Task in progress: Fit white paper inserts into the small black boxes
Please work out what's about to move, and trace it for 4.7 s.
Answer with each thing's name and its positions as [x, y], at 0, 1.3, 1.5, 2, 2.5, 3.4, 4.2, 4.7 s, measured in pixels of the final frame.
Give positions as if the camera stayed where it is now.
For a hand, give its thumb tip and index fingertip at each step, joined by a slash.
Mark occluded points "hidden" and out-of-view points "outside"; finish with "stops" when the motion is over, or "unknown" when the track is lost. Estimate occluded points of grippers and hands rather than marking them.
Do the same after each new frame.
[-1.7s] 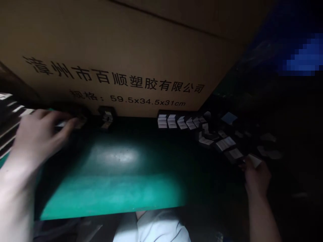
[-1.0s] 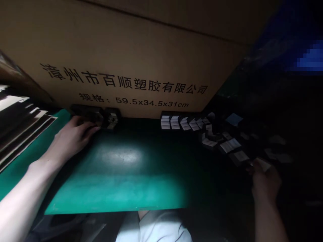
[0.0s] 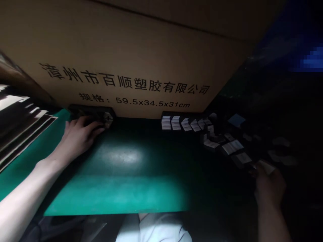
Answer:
small black box with pale insert: [107, 118] [98, 119] [98, 119] [98, 118] [99, 117] [102, 116] hidden hidden
small black box with white insert: [265, 167] [264, 167] [264, 167] [265, 166] [266, 166] [263, 150] hidden hidden
small black box with white insert: [243, 159] [243, 159] [243, 159] [243, 159] [243, 159] [243, 159] [240, 156] [251, 160]
left hand: [101, 129]/[102, 124] [82, 131]/[92, 124] [81, 132]/[92, 127] [83, 130]/[93, 121] [120, 114]/[117, 118] [152, 127]/[152, 128] stops
right hand: [253, 163]/[258, 161] [252, 163]/[257, 161] [253, 163]/[257, 160] [253, 160]/[258, 161] [260, 158]/[260, 163] [259, 150]/[265, 143] [247, 156]/[251, 153] [257, 158]/[261, 156]

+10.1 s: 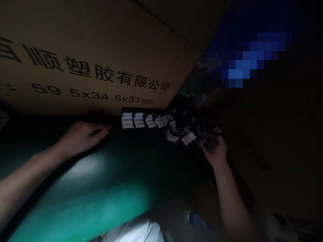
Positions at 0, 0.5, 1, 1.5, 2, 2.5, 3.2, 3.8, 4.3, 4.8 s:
small black hinged box: [209, 141] [118, 151] [98, 161] [71, 143] [24, 120] [21, 120] [23, 121] stops
left hand: [108, 130]/[110, 129] [111, 128]/[106, 138] [110, 146]/[114, 141] [11, 114]/[21, 106] outside outside outside unknown
right hand: [215, 131]/[210, 137] [113, 168]/[117, 157] [94, 187]/[93, 171] [75, 164]/[69, 165] [32, 147]/[19, 146] [12, 152]/outside [30, 139]/[24, 136] [32, 140]/[23, 140] [26, 142]/[23, 138] [30, 136]/[19, 131]

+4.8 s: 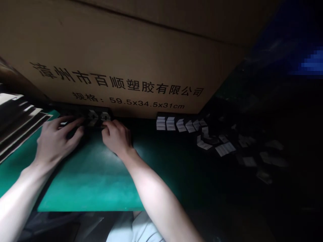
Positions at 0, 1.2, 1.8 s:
left hand: [82, 127]/[81, 119] [80, 130]/[86, 127] [71, 131]/[78, 125]

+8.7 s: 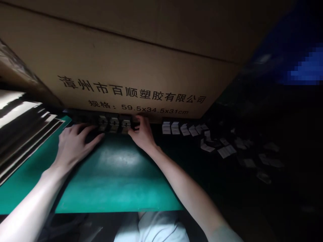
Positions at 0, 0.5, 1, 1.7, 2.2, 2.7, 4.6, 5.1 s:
left hand: [100, 133]/[96, 126] [100, 135]/[100, 130] [102, 134]/[105, 131] [97, 131]/[97, 127] unknown
right hand: [130, 129]/[134, 118] [124, 141]/[124, 131] [122, 142]/[123, 132] [126, 138]/[125, 129] [131, 136]/[127, 132] [159, 167]/[153, 167] [209, 162]/[200, 155] [205, 157]/[207, 147]

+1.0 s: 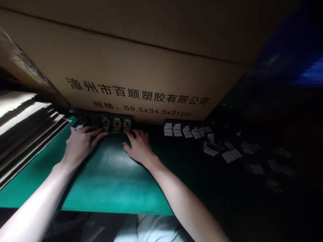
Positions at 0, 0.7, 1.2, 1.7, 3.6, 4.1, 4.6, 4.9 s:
open black box with ridged white insert: [210, 151] [210, 151] [210, 151] [210, 151] [210, 151] [209, 148] [212, 156] [213, 158]
left hand: [104, 134]/[108, 131] [100, 131]/[100, 127] unknown
right hand: [124, 143]/[125, 133] [128, 138]/[127, 130] [133, 137]/[129, 132] [160, 169]/[154, 169] [211, 166]/[202, 159] [207, 160]/[210, 150] [209, 159]/[209, 158] [209, 160]/[212, 164]

